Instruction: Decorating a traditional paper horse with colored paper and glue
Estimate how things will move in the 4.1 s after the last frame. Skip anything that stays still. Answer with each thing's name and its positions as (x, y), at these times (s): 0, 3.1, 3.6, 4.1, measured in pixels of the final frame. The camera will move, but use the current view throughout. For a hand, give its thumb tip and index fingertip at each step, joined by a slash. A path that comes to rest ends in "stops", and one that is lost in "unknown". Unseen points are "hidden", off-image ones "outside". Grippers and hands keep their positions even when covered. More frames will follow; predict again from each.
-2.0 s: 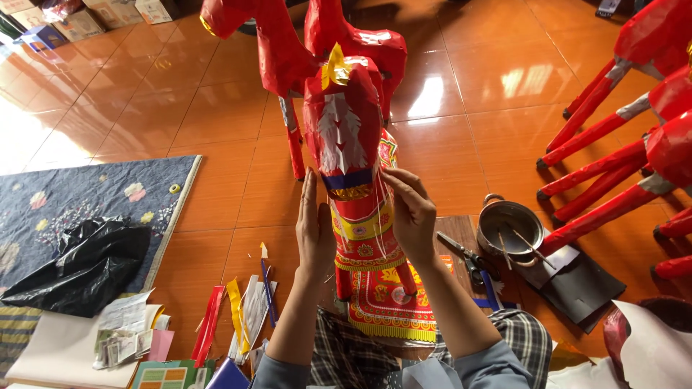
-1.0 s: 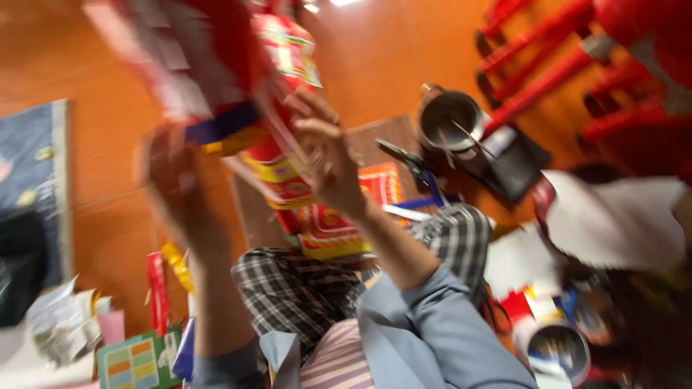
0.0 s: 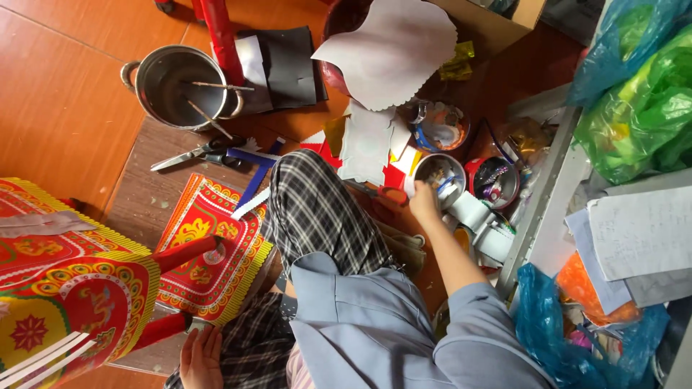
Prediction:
right hand: (420, 197)/(413, 195) (448, 117)/(443, 116) (435, 133)/(433, 130) (411, 136)/(408, 115)

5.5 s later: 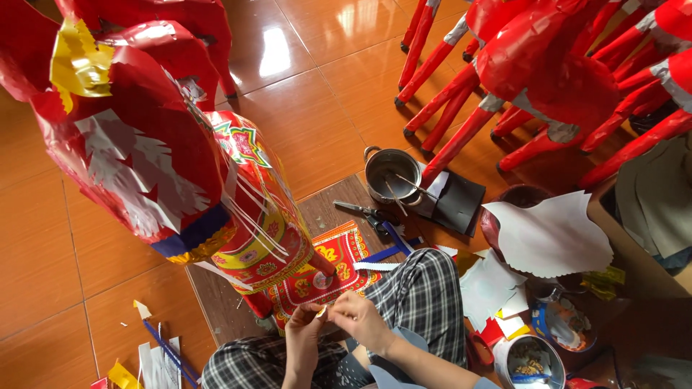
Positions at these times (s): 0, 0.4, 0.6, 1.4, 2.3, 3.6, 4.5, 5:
small gold paper ornament: (321, 311) (320, 300) (315, 305) (318, 318) (292, 273) hidden hidden hidden
left hand: (325, 311)/(320, 311) (322, 303)/(321, 301) (316, 308)/(319, 306) (319, 320)/(320, 316) (295, 281)/(293, 270) (183, 302)/(177, 289) (159, 259)/(128, 236) (182, 262)/(150, 230)
right hand: (329, 317)/(327, 316) (350, 266)/(345, 266) (373, 197)/(367, 193) (374, 186)/(370, 185) (300, 284)/(287, 282) (289, 239)/(284, 242) (232, 200)/(219, 195) (241, 211)/(236, 188)

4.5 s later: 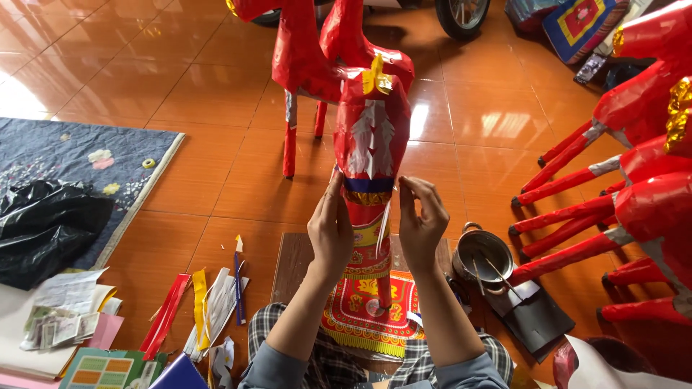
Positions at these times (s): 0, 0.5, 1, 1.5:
left hand: (339, 197)/(339, 172) (344, 208)/(345, 177) (313, 318)/(318, 316) (319, 319)/(320, 317)
right hand: (403, 186)/(400, 177) (401, 196)/(407, 181) (527, 374)/(532, 366) outside

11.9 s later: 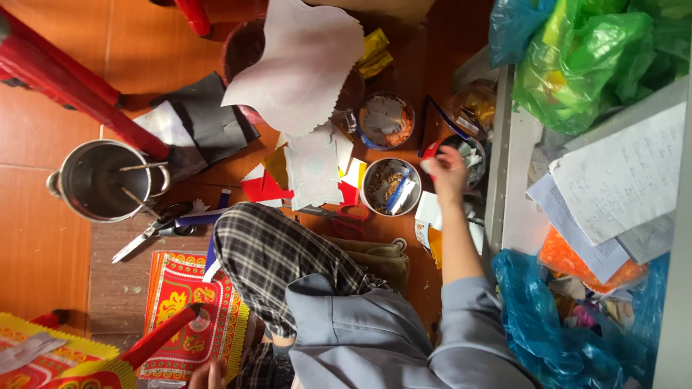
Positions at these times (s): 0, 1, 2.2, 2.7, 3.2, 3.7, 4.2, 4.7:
left hand: (217, 365)/(220, 361) outside unknown
right hand: (429, 164)/(439, 150) outside outside outside outside outside outside outside

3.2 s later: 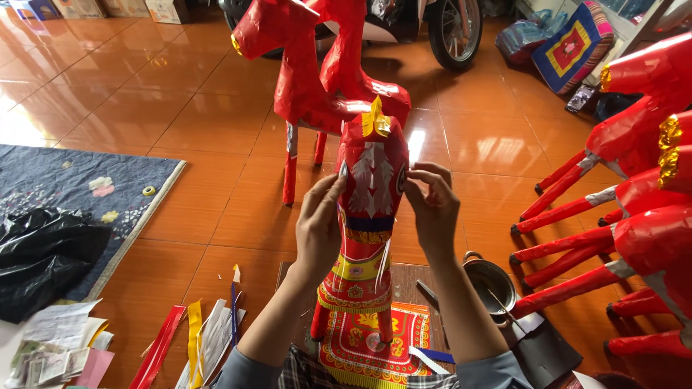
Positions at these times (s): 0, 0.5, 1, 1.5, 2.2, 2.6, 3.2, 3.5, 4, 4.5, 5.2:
blue pen: hidden hidden hidden hidden hidden hidden hidden hidden hidden (548, 320) (459, 141)
left hand: (332, 200)/(344, 178) (333, 207)/(350, 179) (323, 209)/(342, 186) (335, 209)/(343, 192) (316, 334)/(316, 323) (318, 355)/(323, 342) (348, 365)/(344, 354) (320, 362)/(322, 352) (308, 348)/(309, 345) (320, 270)/(319, 254) (367, 228)/(340, 189)
right hand: (405, 180)/(410, 172) (399, 183)/(404, 170) (407, 185)/(408, 177) (407, 193)/(410, 180) outside outside outside outside outside (575, 315)/(534, 319) (510, 107)/(476, 121)

